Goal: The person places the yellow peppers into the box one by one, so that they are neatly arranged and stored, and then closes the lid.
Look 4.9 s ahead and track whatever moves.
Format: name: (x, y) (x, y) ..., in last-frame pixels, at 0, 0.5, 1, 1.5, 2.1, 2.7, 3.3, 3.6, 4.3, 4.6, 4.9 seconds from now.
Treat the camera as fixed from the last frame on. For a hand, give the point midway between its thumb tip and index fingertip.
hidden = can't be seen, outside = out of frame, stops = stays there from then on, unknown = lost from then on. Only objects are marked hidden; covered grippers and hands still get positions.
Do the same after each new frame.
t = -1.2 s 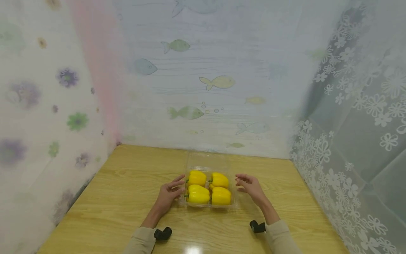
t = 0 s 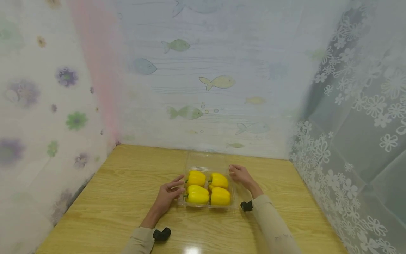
left hand: (182, 185) (182, 185) (182, 185) (182, 185) (182, 184) (182, 184) (182, 184) (182, 184) (177, 180) stops
right hand: (228, 167) (228, 164) (230, 161) (229, 162) (230, 164) (230, 167) (232, 168) (233, 168) (233, 173) (233, 178) (233, 181)

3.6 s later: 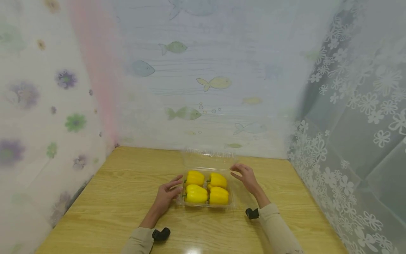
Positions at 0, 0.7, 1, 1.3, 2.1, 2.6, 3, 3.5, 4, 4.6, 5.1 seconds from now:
left hand: (181, 184) (176, 180) (176, 179) (177, 180) (175, 186) (175, 188) (177, 190) (179, 191) stops
right hand: (231, 168) (232, 173) (231, 177) (232, 181) (232, 193) (231, 196) stops

